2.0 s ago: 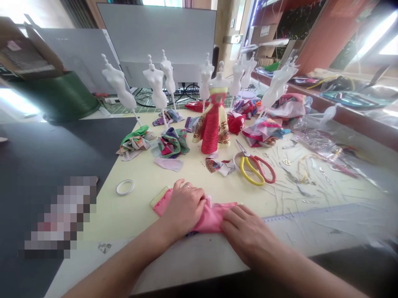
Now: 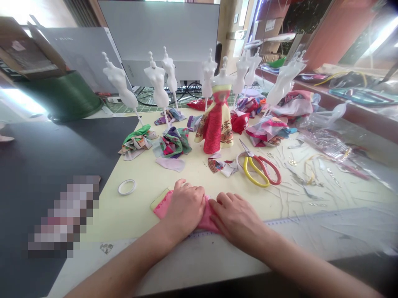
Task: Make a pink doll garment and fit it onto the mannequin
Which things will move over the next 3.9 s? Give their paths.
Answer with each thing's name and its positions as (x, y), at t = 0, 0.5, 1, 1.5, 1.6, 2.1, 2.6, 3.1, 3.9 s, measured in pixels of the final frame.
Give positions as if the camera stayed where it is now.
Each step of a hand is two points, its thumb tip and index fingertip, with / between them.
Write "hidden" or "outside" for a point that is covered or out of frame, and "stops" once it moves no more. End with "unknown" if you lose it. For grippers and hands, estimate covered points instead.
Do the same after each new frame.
right hand: (214, 213)/(216, 213) (214, 212)/(216, 213) (214, 212)/(216, 213) (215, 211)/(216, 213) (215, 211)/(216, 213) (221, 211)/(222, 218) (214, 212)/(209, 210) (211, 212)/(206, 202) (210, 213)/(204, 199)

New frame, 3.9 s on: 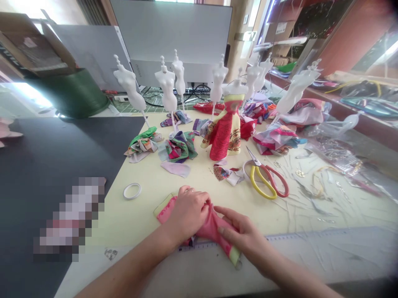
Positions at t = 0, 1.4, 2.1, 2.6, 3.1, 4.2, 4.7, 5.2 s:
right hand: (217, 225)/(210, 209) (219, 230)/(205, 214) (221, 225)/(218, 224) (222, 224)/(218, 225) (221, 225)/(220, 231) (243, 210)/(249, 229) (225, 268)/(218, 251) (215, 268)/(208, 271)

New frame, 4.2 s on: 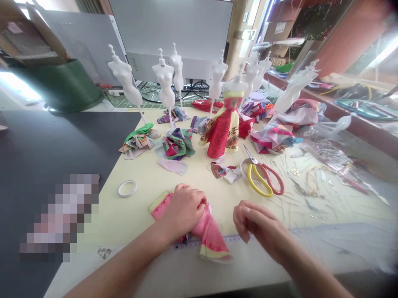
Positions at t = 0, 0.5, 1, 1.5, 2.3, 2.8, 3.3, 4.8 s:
right hand: (241, 207)/(246, 226) (222, 264)/(215, 248) (212, 265)/(205, 268) (213, 218)/(209, 224) (230, 277)/(219, 279) (213, 242)/(208, 245) (229, 220)/(221, 218) (220, 221)/(212, 219)

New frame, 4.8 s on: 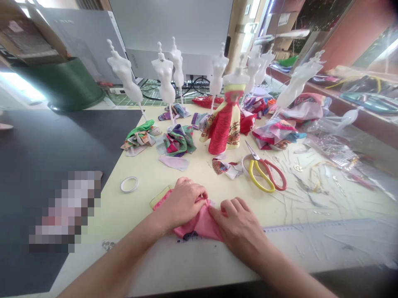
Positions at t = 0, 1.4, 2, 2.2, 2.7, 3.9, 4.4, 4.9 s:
pink doll garment with yellow cuffs: (201, 219) (202, 220) (202, 221) (202, 221) (204, 220) (208, 211) stops
left hand: (205, 199)/(206, 204) (205, 199)/(208, 206) (201, 200)/(208, 206) (203, 199)/(207, 203) (206, 198)/(206, 203) (211, 198)/(216, 191) (213, 198)/(213, 202) (211, 199)/(213, 202)
right hand: (221, 216)/(213, 215) (221, 218)/(214, 217) (224, 222)/(215, 222) (227, 220)/(217, 217) (222, 210)/(219, 204) (218, 197)/(217, 200) stops

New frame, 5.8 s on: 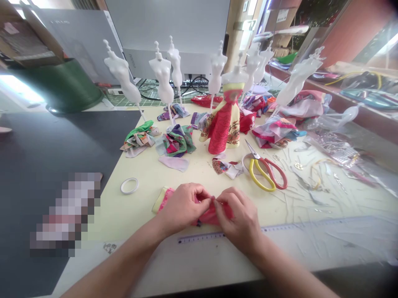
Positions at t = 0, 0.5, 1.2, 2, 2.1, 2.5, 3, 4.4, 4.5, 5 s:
pink doll garment with yellow cuffs: (208, 213) (208, 214) (209, 214) (200, 216) stops
left hand: (211, 200)/(212, 206) (211, 200)/(213, 207) (213, 197)/(215, 202) (192, 196)/(192, 201) (190, 196)/(191, 202) (189, 195)/(190, 200) (189, 197)/(193, 202) (192, 195)/(193, 199) stops
right hand: (220, 201)/(218, 206) (220, 203)/(212, 203) (221, 200)/(217, 204) (216, 196)/(211, 197) (211, 194)/(206, 195) (207, 196)/(199, 195) (209, 196)/(198, 192) (205, 198)/(205, 206) stops

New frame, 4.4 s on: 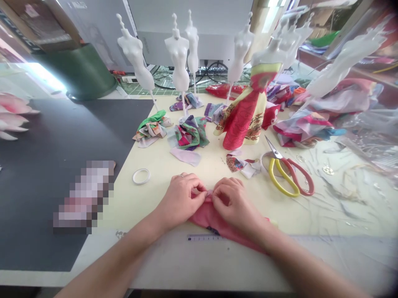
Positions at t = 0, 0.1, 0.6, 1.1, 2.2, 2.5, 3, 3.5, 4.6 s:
pink doll garment with yellow cuffs: (207, 215) (208, 215) (210, 214) (210, 214) (213, 213) (214, 210) (212, 203) (213, 207) (225, 221)
left hand: (204, 192)/(205, 197) (205, 192)/(205, 197) (207, 194)/(207, 199) (206, 194)/(208, 200) (206, 191)/(211, 196) (206, 194)/(212, 196) (200, 186)/(203, 184) (186, 205)/(192, 206) (233, 237)/(236, 239)
right hand: (218, 197)/(217, 205) (218, 196)/(218, 205) (218, 196)/(217, 204) (217, 194)/(215, 202) (218, 194)/(210, 198) (221, 195)/(208, 197) (227, 187)/(218, 181) (248, 239)/(240, 236) (250, 249)/(238, 244)

